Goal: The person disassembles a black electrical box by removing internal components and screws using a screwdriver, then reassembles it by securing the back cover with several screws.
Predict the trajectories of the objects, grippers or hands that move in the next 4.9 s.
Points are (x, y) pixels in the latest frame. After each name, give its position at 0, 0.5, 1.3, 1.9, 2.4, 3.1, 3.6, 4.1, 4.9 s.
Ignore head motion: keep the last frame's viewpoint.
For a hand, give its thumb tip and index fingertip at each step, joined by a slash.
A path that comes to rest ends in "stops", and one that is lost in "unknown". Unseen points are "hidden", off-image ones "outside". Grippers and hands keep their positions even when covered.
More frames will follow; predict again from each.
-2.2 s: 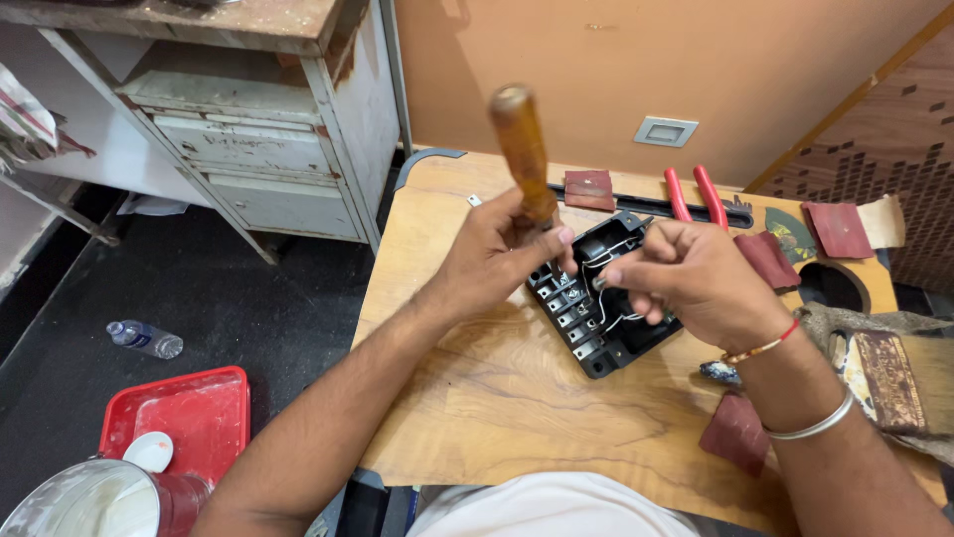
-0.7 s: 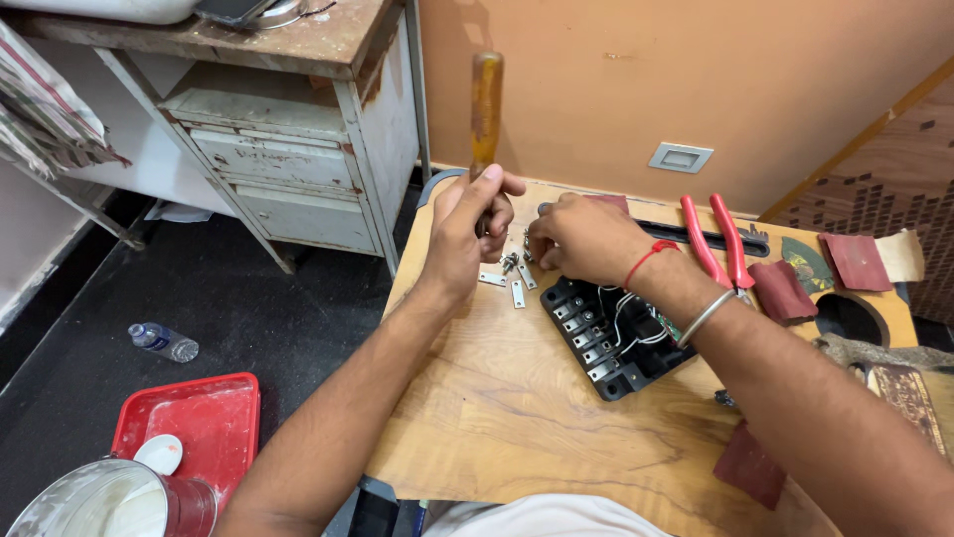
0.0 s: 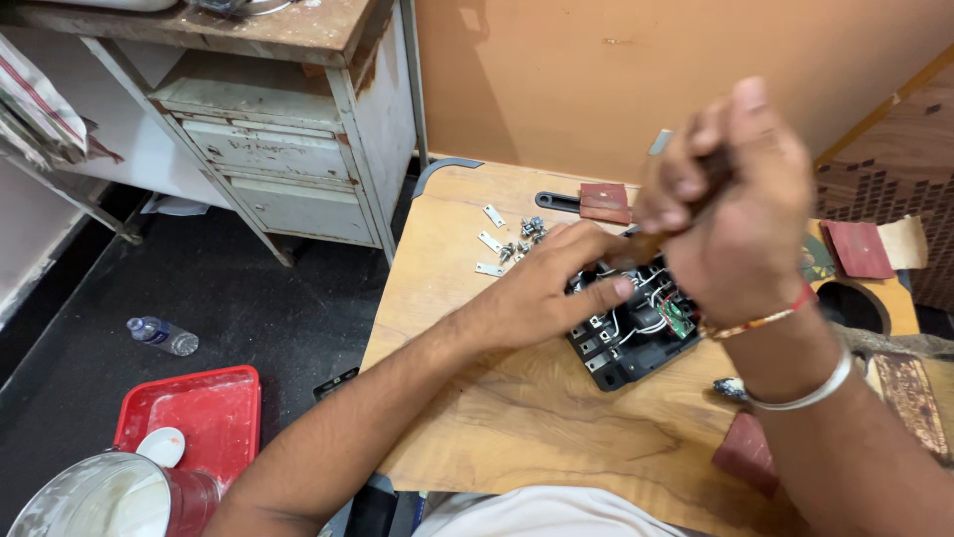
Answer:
amber-handled screwdriver: (656, 236) (684, 241) (645, 250) (617, 263) (636, 246) (639, 235) (630, 238) (635, 242) (621, 236)
black electrical box: (634, 321) (625, 310) (624, 311) (601, 318) (632, 313) stops
left hand: (623, 291)/(632, 249) (541, 323)/(585, 284) (552, 325)/(581, 294) (560, 324)/(580, 294) (574, 320)/(603, 274) (620, 281)/(609, 260) (622, 290)/(610, 265) (619, 293)/(607, 268) (620, 296)/(587, 272)
right hand: (764, 94)/(711, 162) (816, 113)/(775, 186) (717, 151)/(722, 228) (679, 149)/(641, 225) (645, 172)/(649, 215) (652, 195)/(673, 143) (634, 212)/(651, 139) (634, 202)/(667, 146) (651, 205)/(657, 179)

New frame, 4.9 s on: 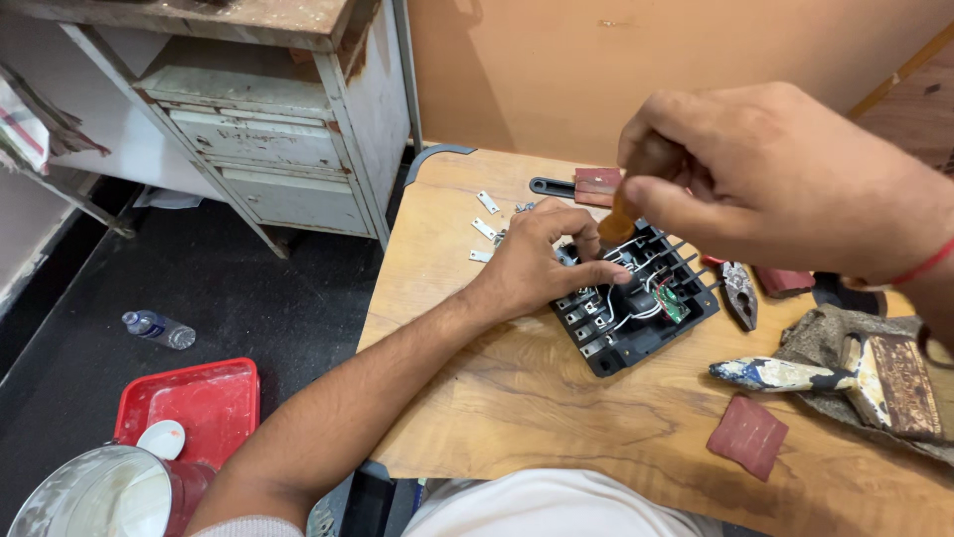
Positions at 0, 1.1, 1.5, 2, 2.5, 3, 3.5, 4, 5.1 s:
amber-handled screwdriver: (619, 224) (627, 226) (613, 224) (552, 164) (559, 167) (563, 173) (567, 174) (581, 184) (566, 177)
black electrical box: (632, 298) (624, 301) (629, 299) (599, 313) stops
left hand: (618, 284)/(585, 261) (617, 285)/(600, 260) (601, 278)/(600, 263) (576, 231)/(575, 227) (577, 239)/(574, 230) (579, 240)/(576, 231) (583, 246)/(578, 233) (590, 253)/(584, 241) (583, 244)/(575, 231)
right hand: (648, 192)/(655, 165) (637, 208)/(668, 136) (673, 194)/(641, 135) (591, 284)/(618, 269) (573, 294)/(609, 287) (582, 292)/(627, 287) (586, 291)/(615, 293) (612, 240)/(646, 238) (590, 286)/(612, 279)

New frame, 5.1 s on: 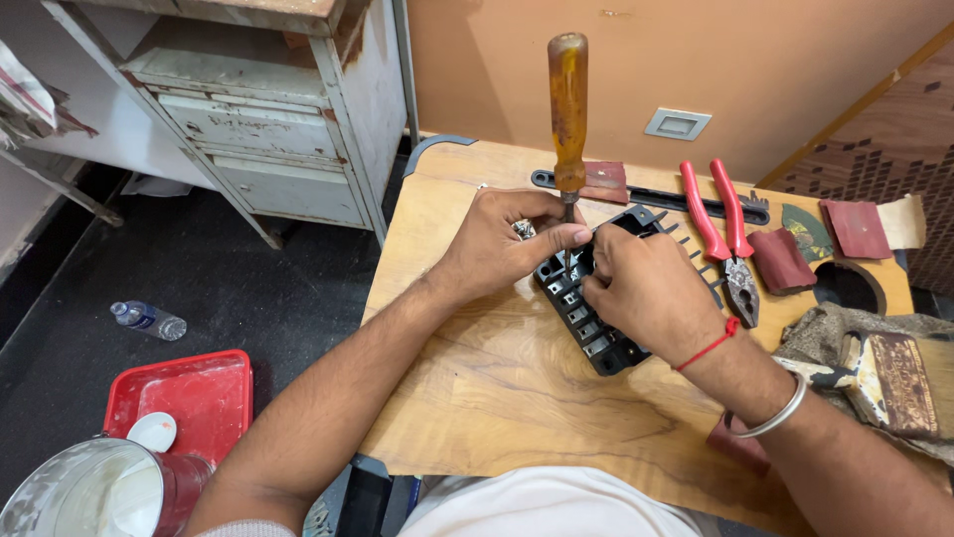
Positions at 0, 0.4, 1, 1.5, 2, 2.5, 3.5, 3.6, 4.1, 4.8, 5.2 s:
amber-handled screwdriver: (569, 167) (560, 159) (544, 138) (551, 137) (544, 139) (546, 138) (507, 117) (490, 114) (508, 160) (610, 159) (694, 204)
black electrical box: (602, 310) (602, 310) (602, 310) (602, 310) (602, 310) (602, 310) (602, 310) (602, 310) (602, 310) (602, 310) (622, 290)
small metal terminal plate: (569, 264) (597, 267) (566, 184) (568, 188) (560, 188) (558, 189) (519, 157) (502, 154) hidden hidden (487, 196)
small metal screw: hidden hidden (572, 180) (579, 179) hidden hidden (547, 204) hidden hidden hidden hidden
left hand: (586, 236)/(578, 222) (575, 224)/(566, 223) (550, 183)/(550, 206) (574, 208)/(567, 208) (556, 203)/(554, 210) (553, 201)/(553, 218) (512, 168)/(519, 190) (498, 163)/(502, 185) (500, 200)/(489, 214) (553, 198)/(553, 208) (559, 326)/(582, 250)
right hand: (591, 279)/(614, 272) (613, 249)/(646, 245) (584, 179)/(643, 198) (591, 183)/(637, 186) (603, 150)/(575, 180) (579, 190)/(577, 177) (556, 204)/(550, 195) (554, 215)/(541, 206) (583, 190)/(575, 179) (698, 117)/(663, 106) (848, 84)/(794, 148)

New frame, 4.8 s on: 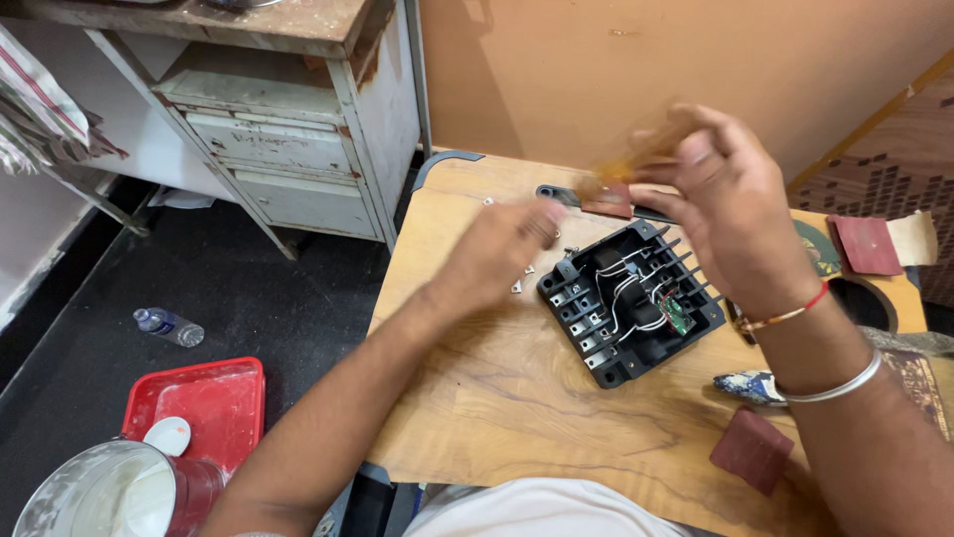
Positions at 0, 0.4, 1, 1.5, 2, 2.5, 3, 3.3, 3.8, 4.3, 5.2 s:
amber-handled screwdriver: (614, 176) (698, 219) (674, 218) (675, 248) (652, 268) (625, 274) (638, 247) (652, 257) (648, 240) stops
black electrical box: (630, 303) (629, 305) (635, 304) (636, 295) (623, 303) (642, 311) (647, 304) stops
left hand: (559, 212)/(560, 221) (565, 337)/(588, 262) (559, 339)/(580, 284) (580, 346)/(581, 290) (580, 346)/(583, 292) (577, 345)/(579, 288) (612, 301)/(615, 277) (626, 306)/(606, 287) (620, 294)/(622, 274) (627, 292)/(633, 276) (628, 293)/(638, 275)
right hand: (699, 137)/(665, 125) (845, 106)/(795, 166) (754, 122)/(747, 145) (761, 167)/(751, 183) (740, 185)/(707, 218) (645, 221)/(675, 255) (695, 225)/(659, 225) (673, 208)/(676, 149) (688, 239)/(646, 188) (690, 223)/(659, 180) (690, 220)/(648, 175)

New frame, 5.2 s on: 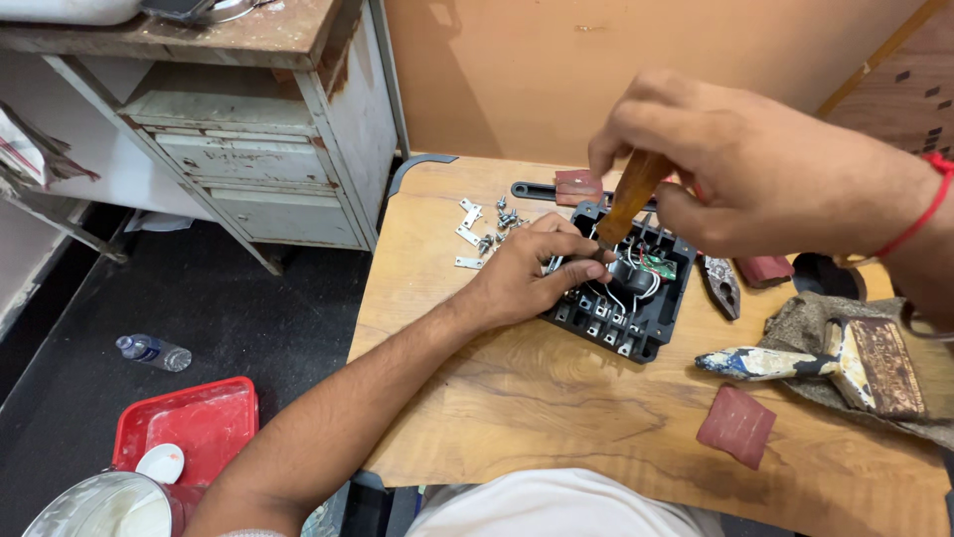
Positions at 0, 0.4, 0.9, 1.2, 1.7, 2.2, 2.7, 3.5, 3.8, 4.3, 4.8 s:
amber-handled screwdriver: (617, 222) (619, 231) (611, 222) (604, 217) (621, 232) (631, 241) (632, 244) (628, 255) (630, 260) (686, 247) (719, 291)
left hand: (603, 277)/(611, 259) (601, 284)/(603, 262) (606, 285)/(585, 259) (602, 285)/(584, 268) (600, 291)/(592, 269) (586, 337)/(566, 290) (569, 341)/(574, 288) (565, 332)/(570, 289) (570, 291)/(572, 289) (570, 304)/(565, 294) (575, 310)/(569, 299)
right hand: (651, 201)/(610, 161) (606, 211)/(617, 151) (627, 201)/(627, 164) (607, 226)/(601, 149) (636, 242)/(599, 163) (647, 265)/(602, 226) (641, 236)/(658, 181) (619, 276)/(626, 225) (626, 280)/(632, 231) (724, 261)/(709, 220) (770, 294)/(776, 252)

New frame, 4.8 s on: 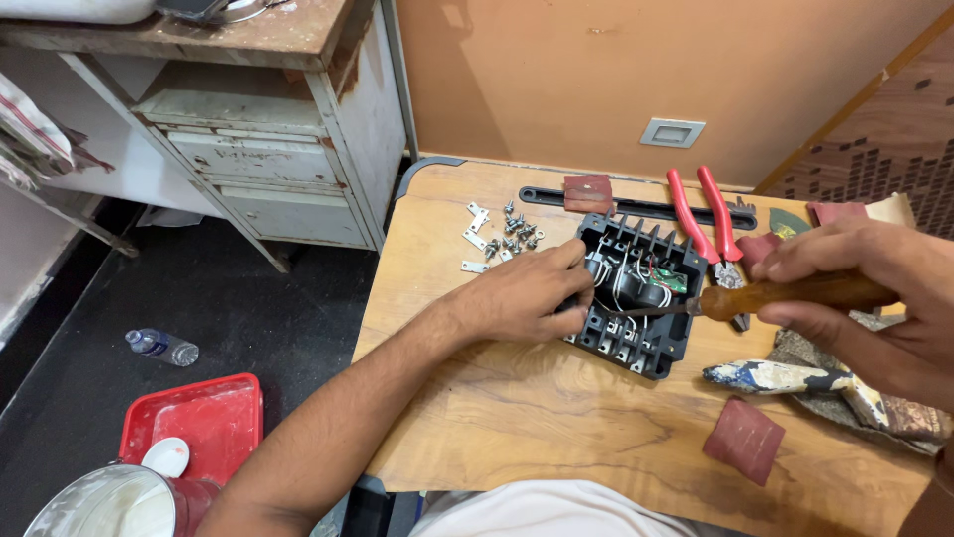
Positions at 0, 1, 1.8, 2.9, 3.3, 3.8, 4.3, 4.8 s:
amber-handled screwdriver: (724, 303) (715, 269) (628, 214) (644, 226) (667, 218) (763, 191) (734, 189) (671, 244)
left hand: (577, 318)/(572, 306) (566, 287)/(559, 272) (568, 331)/(564, 305) (570, 328)/(572, 313) (561, 279)/(565, 286) (477, 187)/(482, 207) (492, 144)/(522, 181) (563, 374)/(576, 317)
right hand: (777, 307)/(783, 265) (769, 263)/(797, 208) (637, 158)/(631, 132) (669, 163)/(666, 164) (706, 154)/(704, 150) (820, 90)/(826, 76) (803, 110)/(818, 93) (699, 202)/(725, 172)

